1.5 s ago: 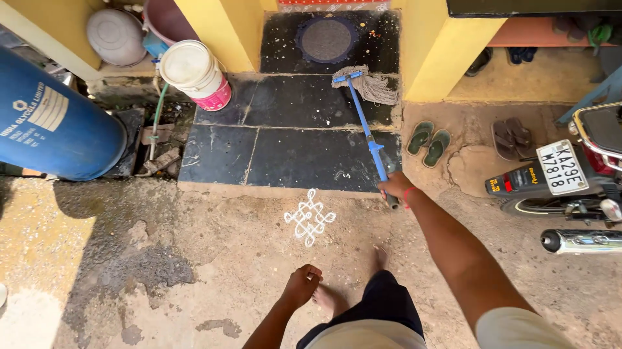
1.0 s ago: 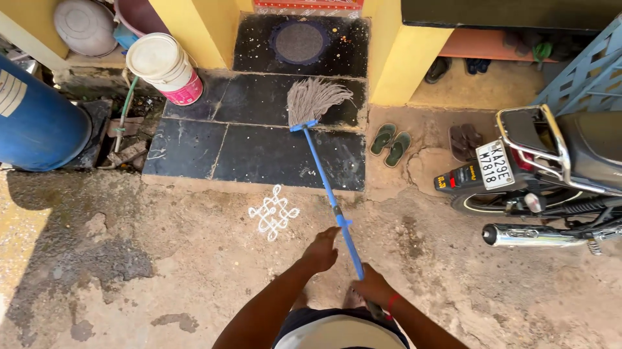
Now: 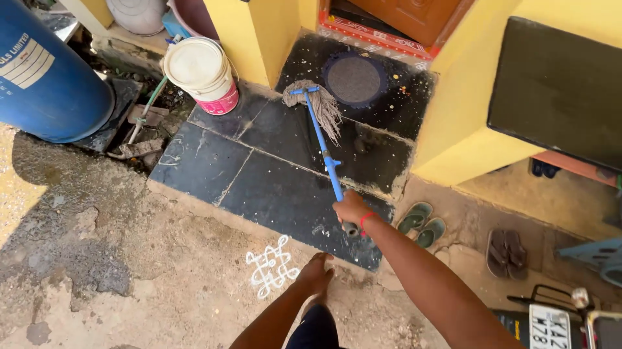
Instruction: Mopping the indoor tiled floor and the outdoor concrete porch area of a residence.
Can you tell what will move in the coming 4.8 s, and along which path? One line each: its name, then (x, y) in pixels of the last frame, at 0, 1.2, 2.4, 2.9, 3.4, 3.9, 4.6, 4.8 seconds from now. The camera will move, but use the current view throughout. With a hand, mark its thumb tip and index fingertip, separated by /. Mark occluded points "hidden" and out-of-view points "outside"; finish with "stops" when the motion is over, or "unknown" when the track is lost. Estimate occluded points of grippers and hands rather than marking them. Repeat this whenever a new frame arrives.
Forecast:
blue-handled string mop: (323, 145) (362, 204) (378, 227) (256, 165) (293, 203) (318, 233) (215, 178) (237, 201)
left hand: (331, 268)/(330, 254) (410, 269)/(413, 256) (455, 296)/(449, 281) (288, 191)/(290, 179) (357, 249)/(352, 231) (399, 278)/(391, 263) (264, 200)/(262, 195) (292, 228)/(289, 222)
right hand: (337, 205)/(341, 205) outside/(471, 332) outside/(520, 316) (334, 220)/(327, 201) (423, 293)/(408, 266) unknown

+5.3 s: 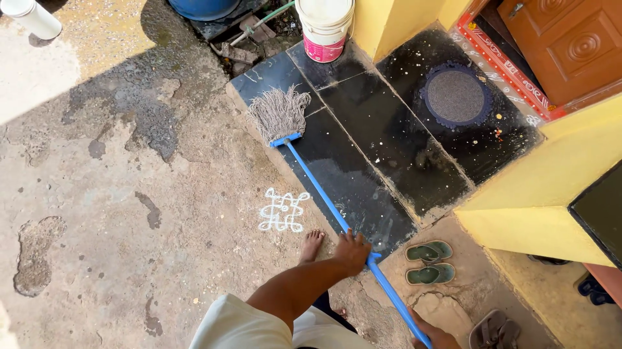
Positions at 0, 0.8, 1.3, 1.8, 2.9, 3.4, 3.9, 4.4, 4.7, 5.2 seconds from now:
blue-handled string mop: (321, 191) (280, 112) (290, 95) (299, 111) (279, 110) (294, 119) (373, 266) outside (379, 326) outside
left hand: (360, 260)/(363, 244) (306, 167)/(307, 152) (310, 151)/(313, 133) (320, 170)/(320, 151) (302, 161)/(302, 150) (307, 166)/(307, 144) (384, 339)/(391, 322) outside outside outside
right hand: (398, 326)/(394, 294) (334, 205)/(337, 185) (338, 180)/(342, 163) (345, 209)/(350, 188) (327, 204)/(331, 180) (334, 206)/(340, 183) outside outside outside outside

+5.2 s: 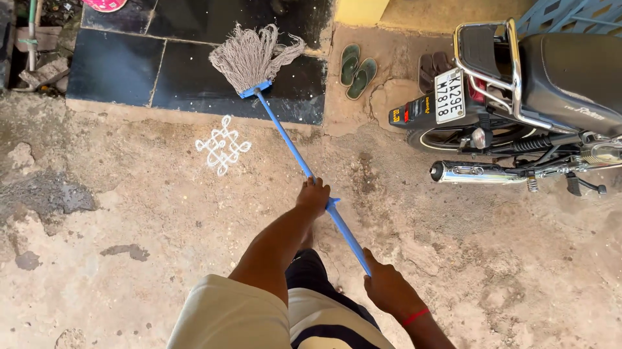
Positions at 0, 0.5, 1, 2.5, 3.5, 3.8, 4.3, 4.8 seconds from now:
blue-handled string mop: (294, 150) (364, 226) (351, 187) (257, 138) (299, 76) (303, 33) outside outside
left hand: (322, 202)/(323, 189) (394, 275)/(393, 259) (380, 246)/(381, 232) (298, 177)/(298, 168) (324, 133)/(331, 122) (320, 115)/(311, 94) (266, 181)/(257, 181) (241, 164)/(236, 162)
right hand: (366, 278)/(368, 248) outside (420, 343)/(424, 313) (345, 246)/(345, 216) (350, 183)/(355, 166) (346, 135)/(351, 115) (313, 22)/(311, 7) (260, 75)/(265, 51)

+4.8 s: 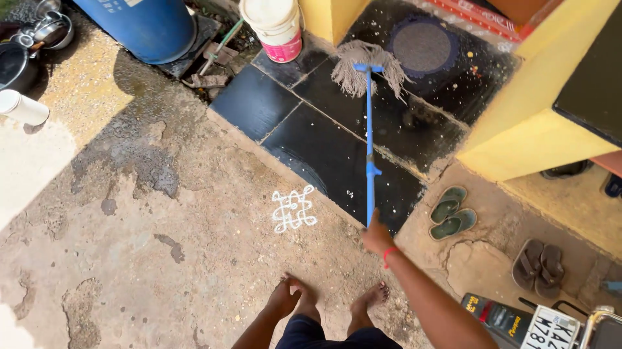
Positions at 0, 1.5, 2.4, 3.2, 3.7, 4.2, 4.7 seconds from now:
blue-handled string mop: (369, 134) (57, 118) outside outside outside outside outside
left hand: (301, 287)/(297, 280) outside outside outside outside outside outside
right hand: (363, 226)/(380, 205) (99, 147)/(91, 141) outside outside outside outside outside

